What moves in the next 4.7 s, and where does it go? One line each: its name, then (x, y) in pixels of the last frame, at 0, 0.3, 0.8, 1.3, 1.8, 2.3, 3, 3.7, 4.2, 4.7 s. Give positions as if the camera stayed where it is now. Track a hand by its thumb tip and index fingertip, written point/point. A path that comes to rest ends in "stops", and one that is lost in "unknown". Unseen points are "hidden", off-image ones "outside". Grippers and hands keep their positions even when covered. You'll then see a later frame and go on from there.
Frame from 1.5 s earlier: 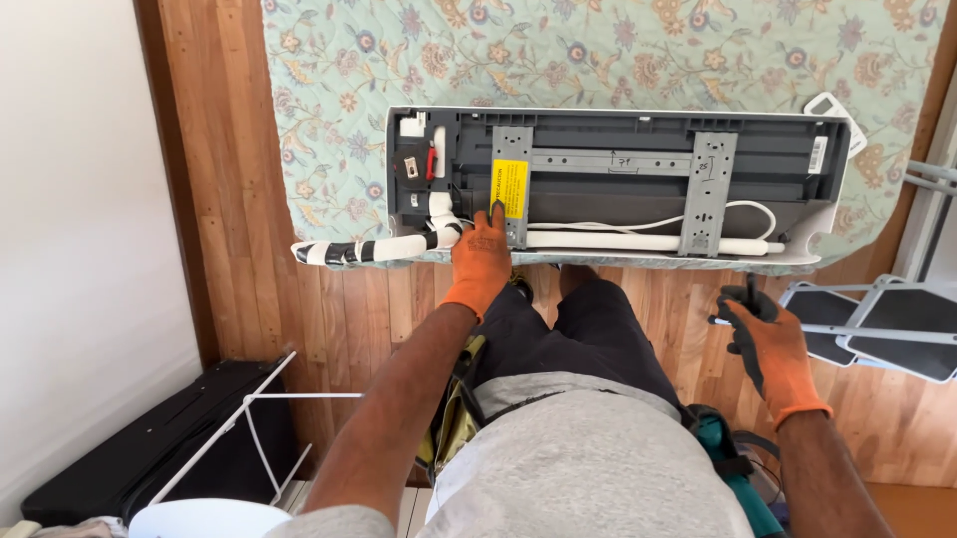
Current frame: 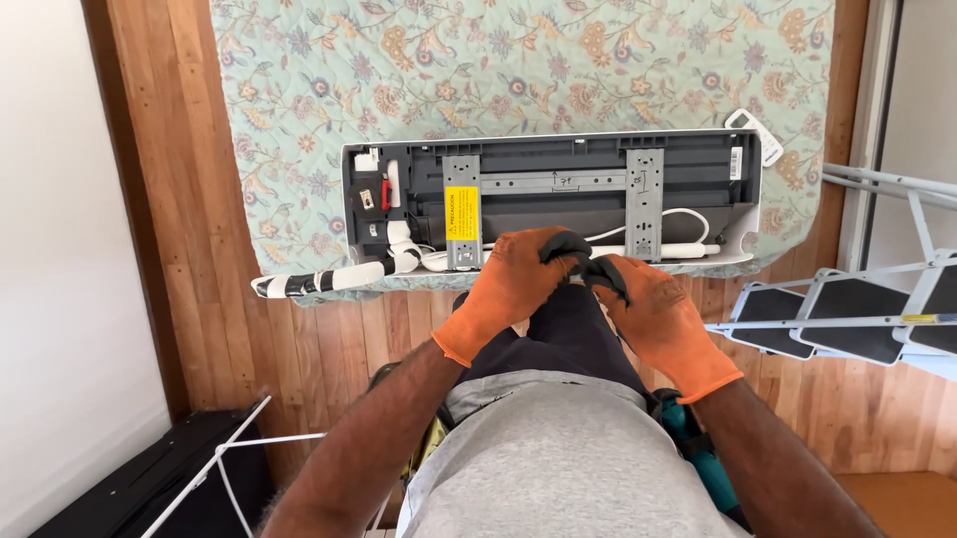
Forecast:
black marker pen: (589, 269) (630, 260) (636, 234) (632, 231) (590, 263) (606, 277) (675, 243) (662, 254) (651, 262) (468, 336)
left hand: (586, 256)/(578, 229) (520, 218)/(528, 209) (551, 247)/(559, 227) (547, 242)/(556, 225) (566, 262)/(561, 233) (584, 271)/(592, 241) (467, 257)/(432, 231) (455, 242)/(440, 234) (345, 384)/(343, 392) (338, 413)/(364, 396)
right hand: (598, 284)/(604, 283) (625, 278)/(635, 254) (699, 215)/(667, 207) (699, 213)/(664, 208) (594, 292)/(610, 267) (604, 301)/(612, 300) (666, 252)/(673, 243) (639, 250)/(659, 247) (637, 274)/(641, 268) (476, 345)/(465, 332)

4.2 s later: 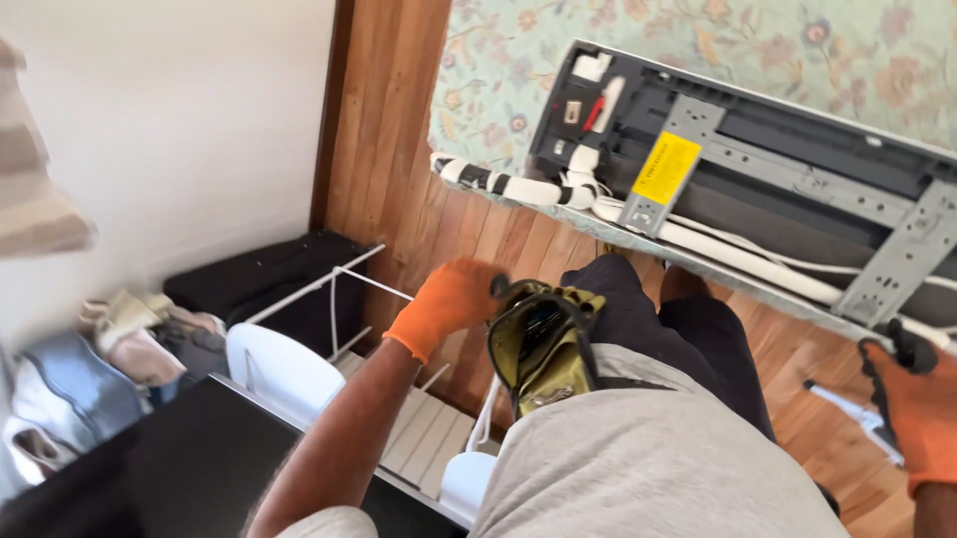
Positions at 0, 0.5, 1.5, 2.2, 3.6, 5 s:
air conditioner indoor unit: (763, 202) (791, 199) stops
metal mounting bracket: (800, 179) (800, 179) (800, 179) (800, 179) (820, 178) (812, 173)
black marker pen: (899, 338) (646, 318) (840, 364) hidden hidden (633, 256)
red-handled screwdriver: hidden hidden hidden (846, 388) (869, 368) hidden
left hand: (496, 296)/(490, 301) (481, 320)/(506, 315) (522, 352)/(525, 333) (865, 406)/(825, 375) (888, 297)/(844, 281) (666, 170)/(635, 133)
right hand: (869, 342)/(875, 335) (652, 334)/(641, 311) (825, 375)/(824, 348) (840, 434)/(839, 398) (860, 373)/(850, 398) (623, 268)/(630, 288)

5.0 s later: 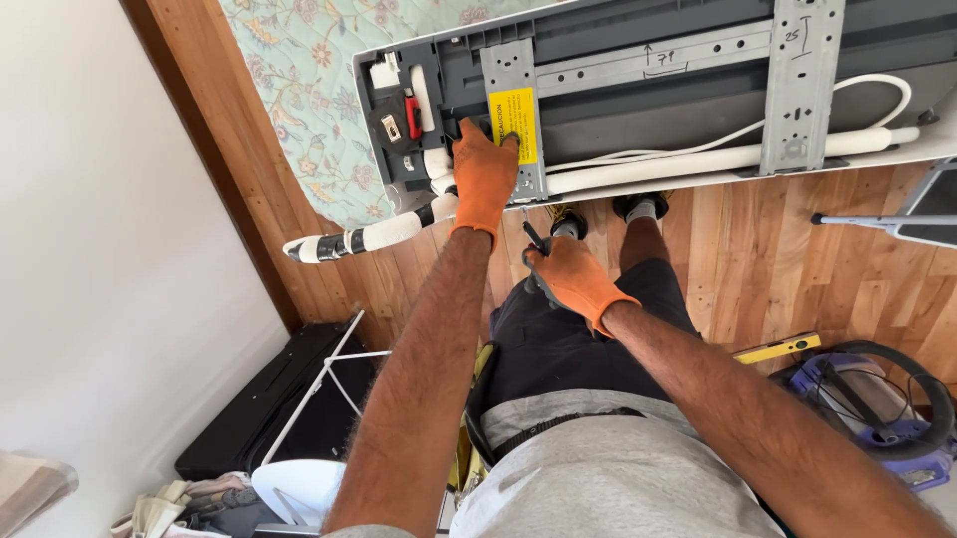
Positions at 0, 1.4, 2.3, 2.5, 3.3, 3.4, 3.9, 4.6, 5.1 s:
metal mounting bracket: (653, 61) (653, 62) (700, 96) (742, 39) (706, 73) (712, 68) (696, 74) stops
black marker pen: (535, 239) (542, 253) outside outside outside outside (956, 300) (676, 293) (742, 249)
red-handled screwdriver: hidden hidden outside outside outside outside (708, 265) (452, 376) hidden
left hand: (515, 141)/(467, 123) (509, 139)/(474, 117) (559, 218)/(517, 195) (724, 275)/(731, 251) (893, 127)/(829, 160) (865, 147)/(818, 163) (715, 254)/(711, 236) (446, 383)/(440, 388) (462, 403)/(444, 406)
right hand: (532, 255)/(549, 271) (534, 262)/(556, 287) outside outside outside outside (707, 286)/(712, 267) (650, 310)/(631, 309) (759, 206)/(697, 232)

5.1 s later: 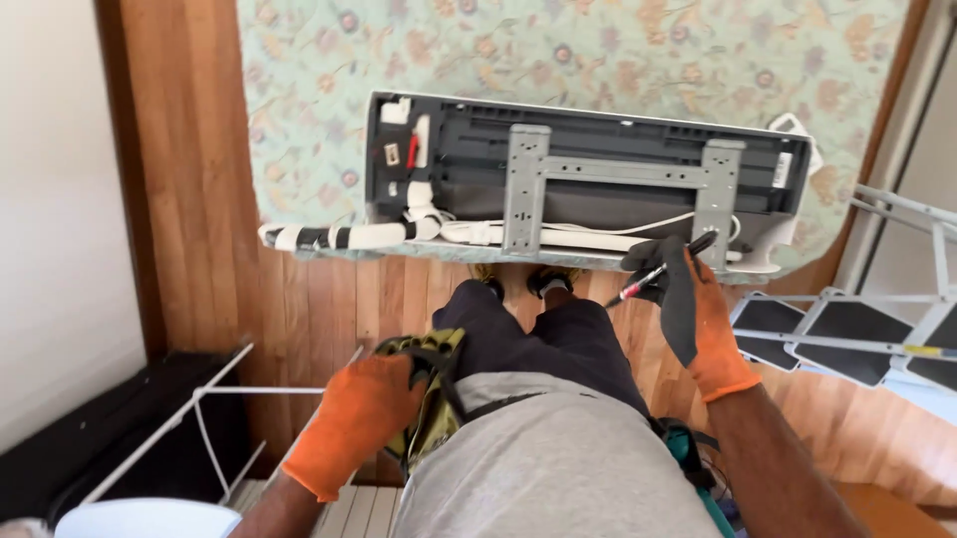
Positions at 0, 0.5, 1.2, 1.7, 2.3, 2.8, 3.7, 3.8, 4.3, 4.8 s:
black marker pen: (661, 269) (703, 233) (669, 170) stops
left hand: (422, 383)/(400, 388) (549, 229)/(541, 193) (558, 180)/(556, 151) stops
right hand: (674, 240)/(633, 256) (665, 226)/(675, 218) (639, 159)/(643, 156) (635, 164)/(639, 160) (625, 168)/(634, 169) (624, 171)/(634, 168) (634, 170)/(640, 169) (635, 166)/(641, 164) (635, 159)/(640, 158) (634, 158)/(640, 157)

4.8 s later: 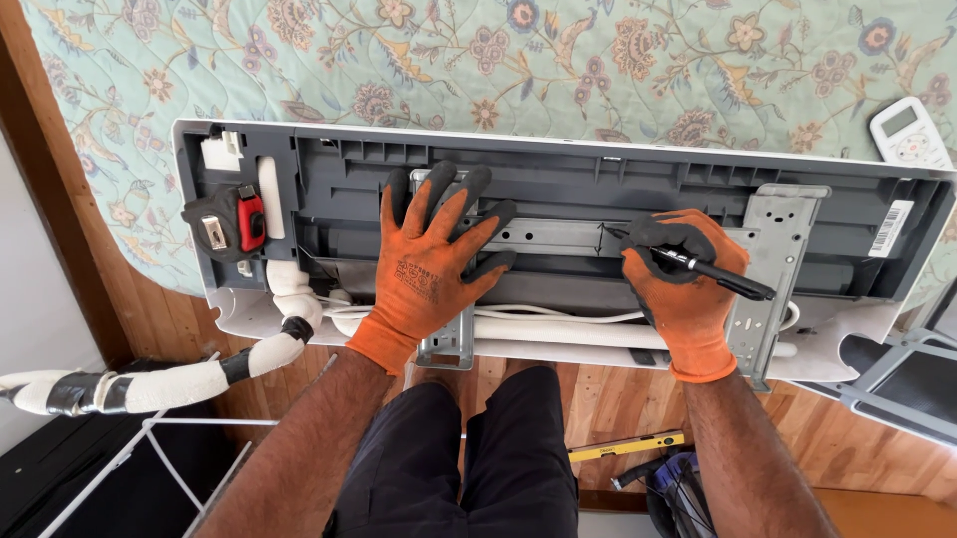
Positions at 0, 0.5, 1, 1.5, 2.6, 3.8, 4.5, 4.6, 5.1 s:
black marker pen: (692, 265) (701, 270) (695, 274) (713, 292) (702, 307) (718, 307) (835, 370) (866, 397) (853, 334)
right hand: (633, 229)/(641, 235) (637, 245)/(641, 250) (633, 249)/(637, 256) (658, 258)/(680, 258) (656, 254)/(661, 269) (672, 264)/(684, 272) (788, 331)/(807, 315) (806, 345)/(846, 347) (808, 282)/(834, 286)

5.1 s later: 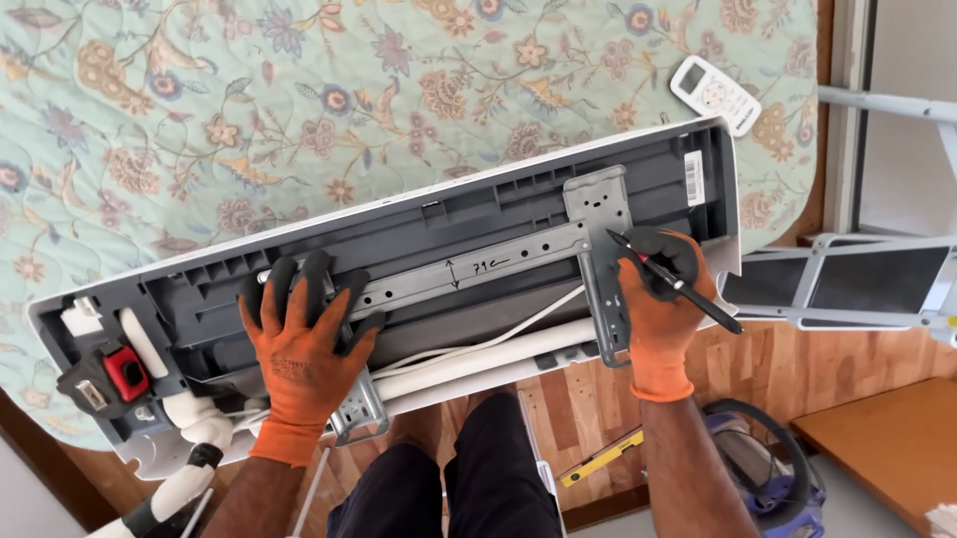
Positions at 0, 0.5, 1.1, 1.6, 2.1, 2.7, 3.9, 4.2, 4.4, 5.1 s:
metal mounting bracket: (464, 269) (464, 269) (445, 286) (434, 355) (465, 336) (429, 221) (459, 218) stops
black marker pen: (674, 282) (702, 281) (956, 436) (905, 364) hidden hidden (682, 250) (666, 239) (670, 239) (692, 248)
left hand: (364, 324)/(352, 292) (374, 324)/(348, 289) (406, 329)/(395, 272) (393, 518)/(456, 403) outside/(463, 488) (413, 356)/(436, 297) (420, 254)/(405, 213) stops
right hand: (628, 249)/(641, 247) (662, 250)/(679, 250) (854, 362)/(869, 353) (890, 355)/(893, 345) (698, 322)/(719, 304) (573, 247)/(584, 235) (638, 206)/(649, 205) (630, 204)/(643, 205) (634, 203)/(648, 202) (643, 215)/(654, 213)

